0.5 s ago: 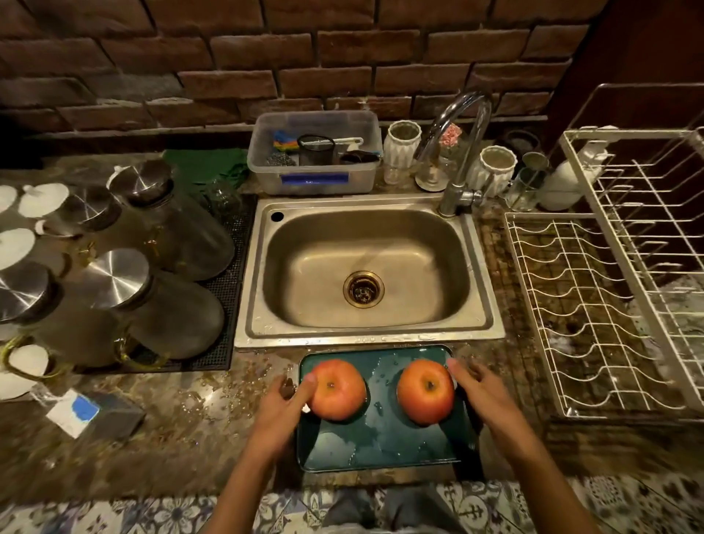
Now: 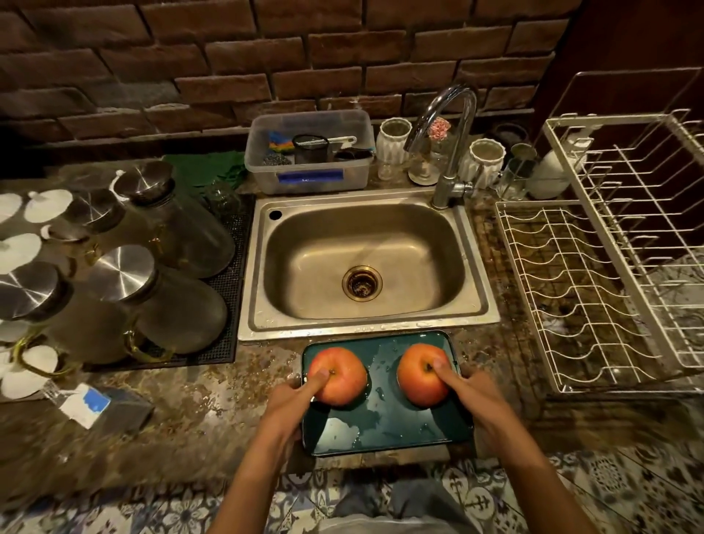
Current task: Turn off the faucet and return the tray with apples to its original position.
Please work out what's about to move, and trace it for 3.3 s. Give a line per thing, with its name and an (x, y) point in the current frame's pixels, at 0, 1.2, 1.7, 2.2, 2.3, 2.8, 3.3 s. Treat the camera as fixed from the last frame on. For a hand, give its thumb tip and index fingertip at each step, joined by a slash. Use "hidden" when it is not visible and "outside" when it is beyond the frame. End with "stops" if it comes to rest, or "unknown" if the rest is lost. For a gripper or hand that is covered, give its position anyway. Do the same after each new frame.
dark green tray: (384, 396) (415, 285) (530, 171) outside outside outside outside
red apple: (338, 375) (356, 248) (451, 118) (624, 118) (636, 121) (636, 131) (642, 127)
red apple: (424, 374) (469, 252) (610, 118) outside outside outside outside
left hand: (328, 371)/(316, 380) (349, 233)/(331, 265) (453, 71)/(406, 127) (655, 73)/(563, 129) (654, 84)/(574, 135) (663, 100)/(574, 143) (701, 80)/(567, 141)
right hand: (432, 361)/(445, 374) (481, 226)/(489, 261) (646, 62)/(631, 121) outside outside outside outside

